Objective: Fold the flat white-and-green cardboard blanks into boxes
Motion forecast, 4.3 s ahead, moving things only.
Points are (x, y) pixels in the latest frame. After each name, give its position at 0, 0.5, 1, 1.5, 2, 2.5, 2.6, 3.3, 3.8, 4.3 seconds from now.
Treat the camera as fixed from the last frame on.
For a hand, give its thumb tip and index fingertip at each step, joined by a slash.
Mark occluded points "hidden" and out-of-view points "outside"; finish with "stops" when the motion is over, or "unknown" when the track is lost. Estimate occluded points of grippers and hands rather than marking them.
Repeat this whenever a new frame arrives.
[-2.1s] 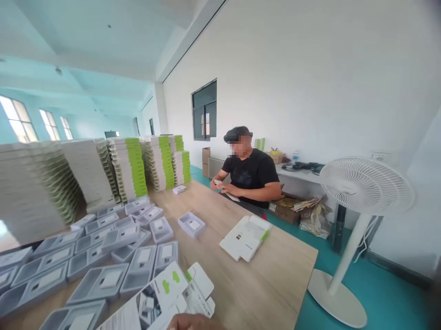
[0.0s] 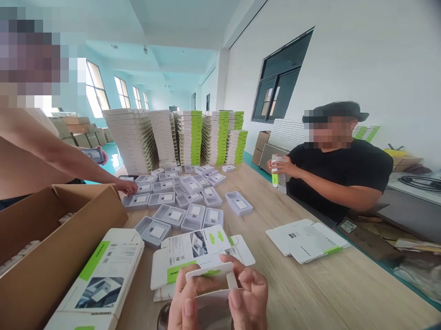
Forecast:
white-and-green cardboard box: hidden hidden (205, 308) (206, 315) (212, 301) (217, 297) (213, 297) (222, 302) (223, 307) (218, 299)

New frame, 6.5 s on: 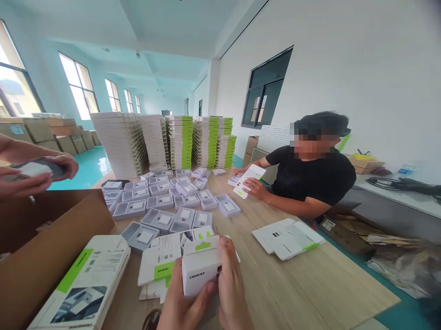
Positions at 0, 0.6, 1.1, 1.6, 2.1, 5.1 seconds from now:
white-and-green cardboard box: (202, 270) (198, 281) (195, 282) (193, 287) (193, 289) (243, 240)
white-and-green cardboard box: (170, 255) (170, 255) (170, 255) (170, 255) (170, 255) outside
left hand: (208, 272)/(198, 253) (192, 266)/(195, 262) (190, 280)/(173, 258) (178, 286)/(165, 263) (191, 282)/(194, 270) outside
right hand: (226, 244)/(216, 236) (211, 268)/(203, 262) unknown

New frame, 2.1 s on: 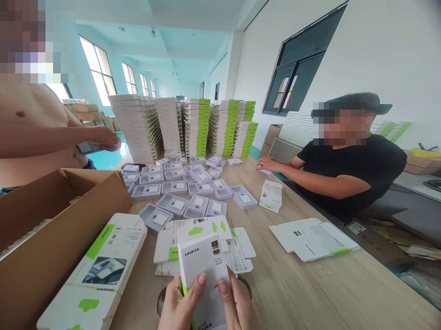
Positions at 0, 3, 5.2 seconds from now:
white-and-green cardboard box: (205, 280) (259, 236) (259, 236)
white-and-green cardboard box: (186, 235) (197, 329) outside
left hand: (202, 271)/(204, 258) outside/(217, 327) outside
right hand: (223, 277)/(212, 256) (214, 289)/(217, 298) (253, 291)/(240, 275)

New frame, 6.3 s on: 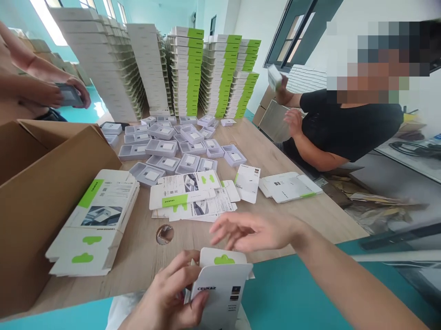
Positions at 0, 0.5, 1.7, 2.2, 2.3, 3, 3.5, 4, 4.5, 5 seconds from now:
white-and-green cardboard box: (220, 295) (221, 297) (204, 274) (212, 279) (209, 274) (201, 264) (201, 269) (203, 229) (195, 225) (198, 222)
left hand: (201, 287)/(212, 273) (203, 298)/(207, 274) unknown
right hand: (235, 257)/(207, 242) (209, 266)/(236, 261) (221, 256)/(224, 270) (222, 273)/(219, 276) (218, 268)/(217, 273) (215, 251)/(212, 229) (213, 250)/(209, 251) (214, 226)/(209, 223) (210, 222)/(210, 225) (211, 215)/(200, 211)

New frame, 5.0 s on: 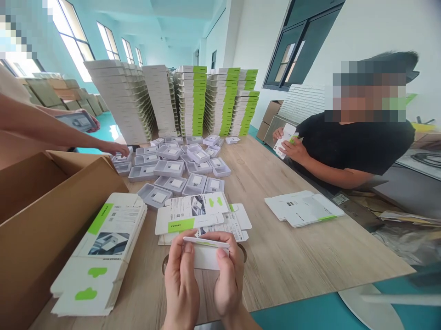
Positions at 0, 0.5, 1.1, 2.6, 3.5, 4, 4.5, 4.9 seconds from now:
white-and-green cardboard box: (205, 254) (209, 257) (209, 254) (258, 192) (280, 152) stops
white-and-green cardboard blank: (191, 212) (191, 212) (191, 212) (191, 212) (190, 233) (182, 258) (195, 279) (199, 279)
left hand: (186, 240)/(193, 234) (193, 242)/(196, 238) (185, 241)/(195, 238) (206, 250)/(208, 251) (167, 236)/(170, 239) unknown
right hand: (219, 245)/(207, 240) (228, 246)/(212, 246) (220, 244)/(212, 241) (266, 188)/(261, 199) (235, 217)/(228, 204) (205, 247)/(207, 228) (201, 249)/(207, 237) (209, 265)/(211, 246)

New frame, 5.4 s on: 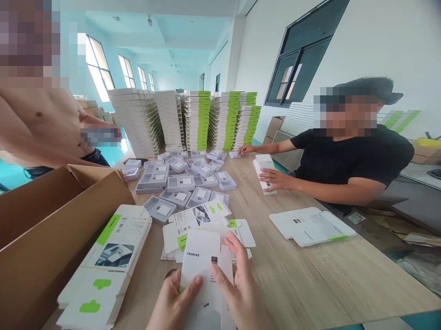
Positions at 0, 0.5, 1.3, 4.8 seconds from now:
white-and-green cardboard blank: (204, 280) (207, 295) (205, 273) outside
left hand: (202, 272)/(208, 273) (195, 327)/(216, 310) (204, 271)/(203, 272) outside/(203, 318)
right hand: (216, 257)/(227, 232) (216, 263)/(225, 268) (215, 264)/(212, 250) (207, 305)/(232, 311)

